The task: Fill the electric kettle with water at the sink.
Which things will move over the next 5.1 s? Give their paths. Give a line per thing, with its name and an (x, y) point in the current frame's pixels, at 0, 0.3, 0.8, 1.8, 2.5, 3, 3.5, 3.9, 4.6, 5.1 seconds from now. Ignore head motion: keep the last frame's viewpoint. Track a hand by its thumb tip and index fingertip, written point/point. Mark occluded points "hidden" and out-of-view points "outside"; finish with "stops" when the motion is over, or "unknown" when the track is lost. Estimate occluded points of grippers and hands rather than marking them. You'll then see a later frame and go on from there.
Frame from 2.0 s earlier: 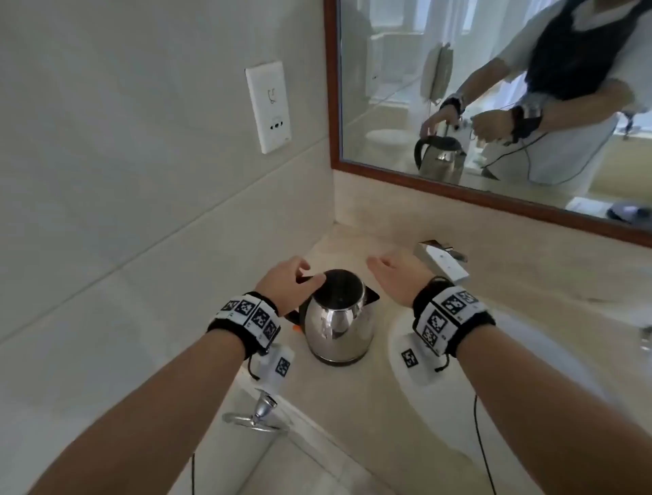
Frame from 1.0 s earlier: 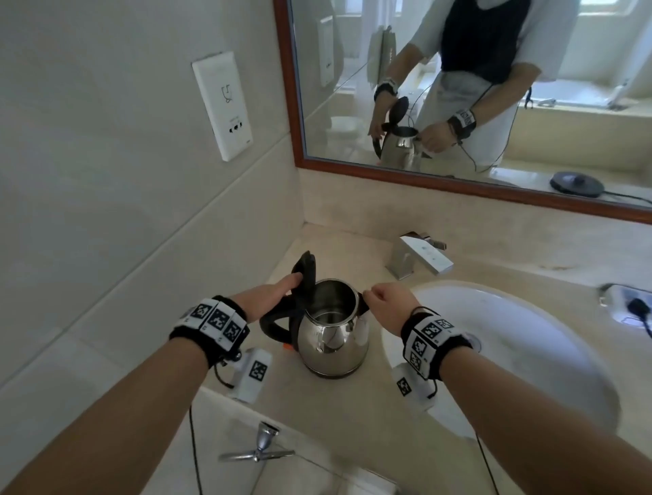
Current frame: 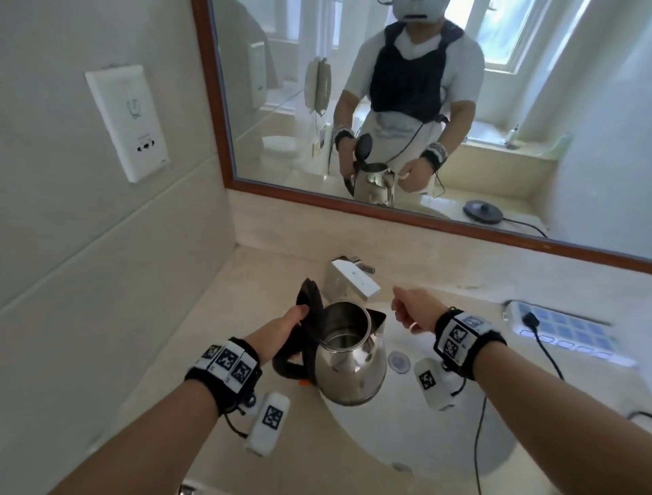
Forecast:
stainless steel electric kettle: (344, 354) (385, 345) (380, 337) (375, 337) stops
left hand: (305, 304)/(311, 340) (340, 310)/(353, 334) (342, 321)/(358, 334) (338, 319)/(351, 331) (343, 310)/(351, 331) (340, 321)/(351, 333) (341, 316)/(353, 330) stops
right hand: (394, 289)/(395, 311) (389, 270)/(389, 283) (364, 270)/(375, 278) (365, 266)/(364, 271) stops

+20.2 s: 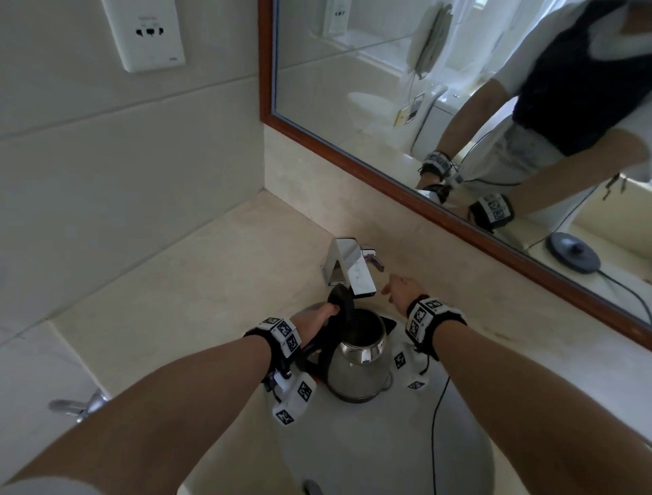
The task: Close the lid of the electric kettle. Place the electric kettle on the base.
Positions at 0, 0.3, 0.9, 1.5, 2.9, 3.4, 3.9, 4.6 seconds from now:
stainless steel electric kettle: (356, 356) (357, 364) (353, 377) (372, 391) outside outside outside outside
left hand: (340, 309)/(339, 326) (347, 317)/(341, 335) (347, 326)/(332, 350) (350, 347)/(342, 348) (389, 388)/(371, 415) outside outside outside
right hand: (392, 277)/(383, 297) (386, 306)/(380, 334) (365, 331)/(371, 356) (391, 364)/(392, 376) (433, 440)/(433, 466) outside outside outside

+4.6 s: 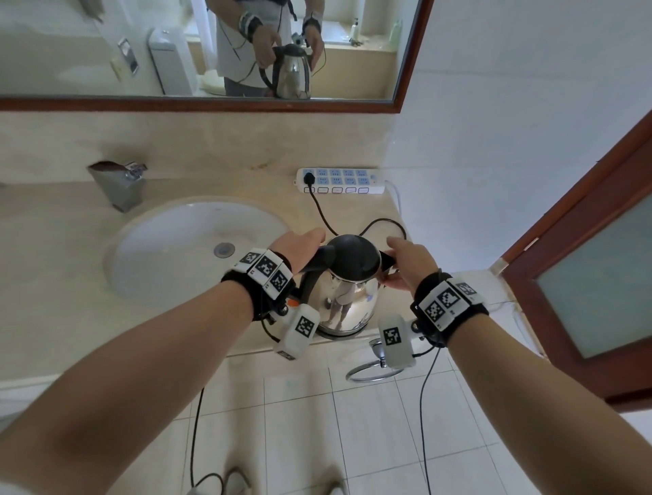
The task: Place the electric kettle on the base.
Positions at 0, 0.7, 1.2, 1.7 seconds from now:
stainless steel electric kettle: (345, 286) (347, 289) (344, 302) (333, 315)
left hand: (322, 236)/(319, 255) (316, 235)/(313, 253) (282, 273)/(276, 270) (267, 317)/(265, 310)
right hand: (383, 247)/(383, 255) (381, 236)/(381, 253) (387, 292)/(385, 305) (365, 296)/(359, 307)

